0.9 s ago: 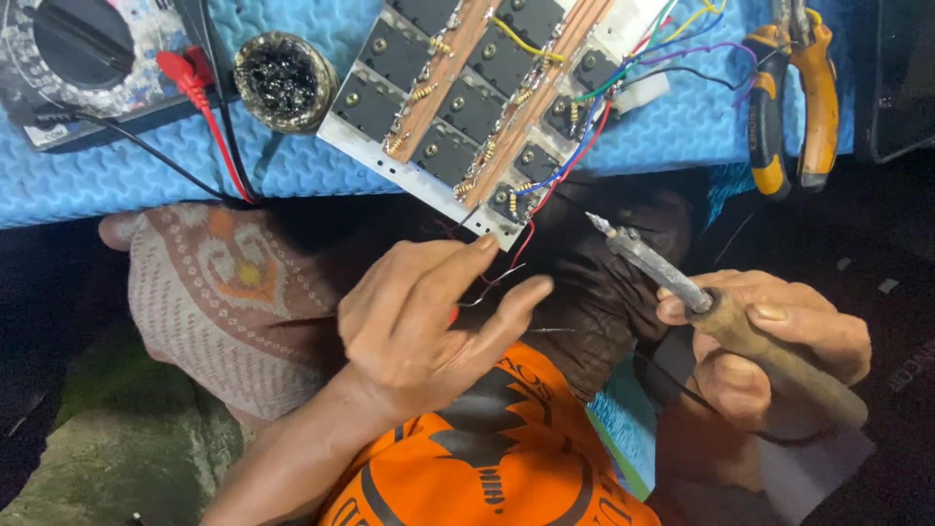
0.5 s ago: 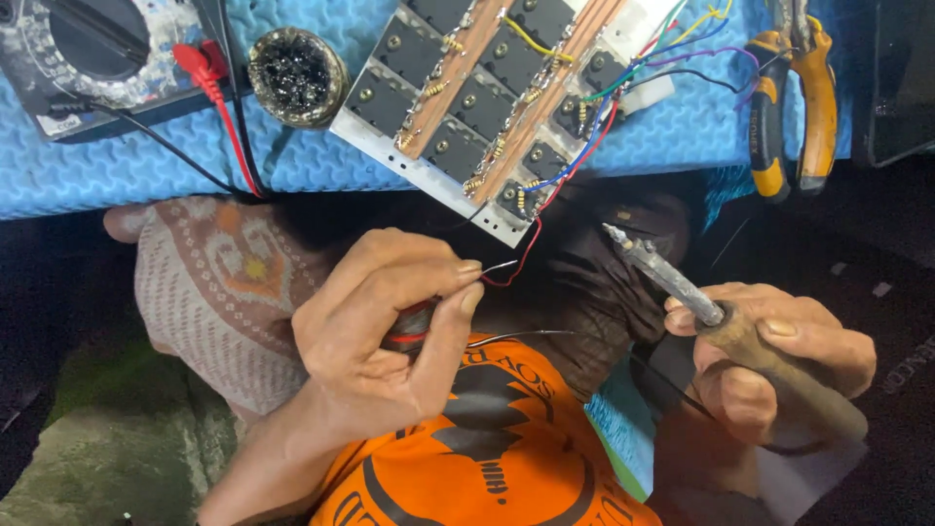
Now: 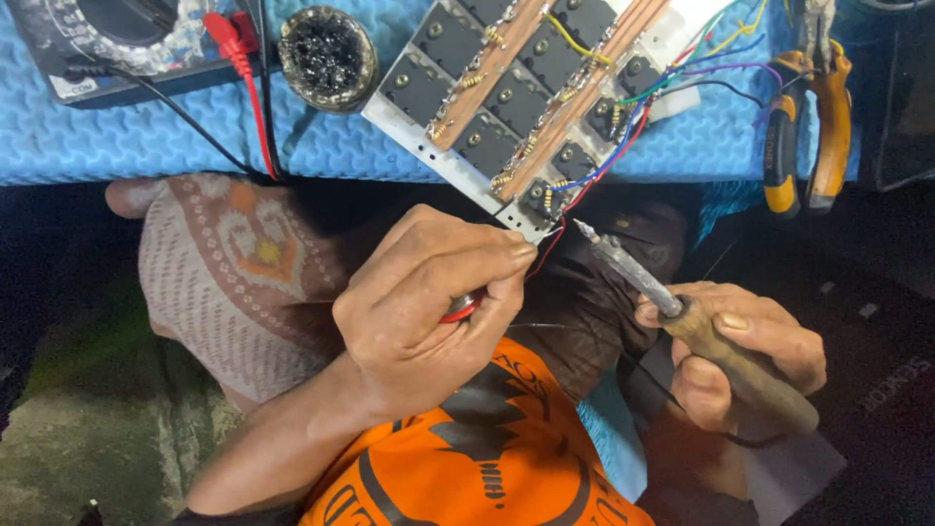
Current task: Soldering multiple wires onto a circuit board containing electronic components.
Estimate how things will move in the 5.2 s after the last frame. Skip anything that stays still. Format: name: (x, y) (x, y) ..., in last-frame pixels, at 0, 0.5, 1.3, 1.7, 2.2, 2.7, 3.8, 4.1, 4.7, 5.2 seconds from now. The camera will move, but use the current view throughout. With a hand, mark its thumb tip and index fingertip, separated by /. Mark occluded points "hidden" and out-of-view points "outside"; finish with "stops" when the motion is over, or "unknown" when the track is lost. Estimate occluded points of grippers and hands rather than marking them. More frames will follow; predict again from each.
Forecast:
left hand: (522, 246)/(523, 255) (522, 234)/(525, 250) (519, 235)/(524, 253) (521, 232)/(527, 253) (520, 233)/(527, 252) (519, 231)/(527, 255) (525, 231)/(537, 250) (545, 235)/(531, 241) (560, 250)/(541, 258) (566, 239)/(553, 231)
right hand: (695, 358)/(734, 324) (691, 356)/(730, 321) (713, 322)/(642, 306) (682, 363)/(718, 332) (683, 364)/(720, 333) (683, 361)/(726, 327) (689, 343)/(724, 329) (681, 368)/(723, 335) (678, 370)/(716, 333) (681, 369)/(716, 332)

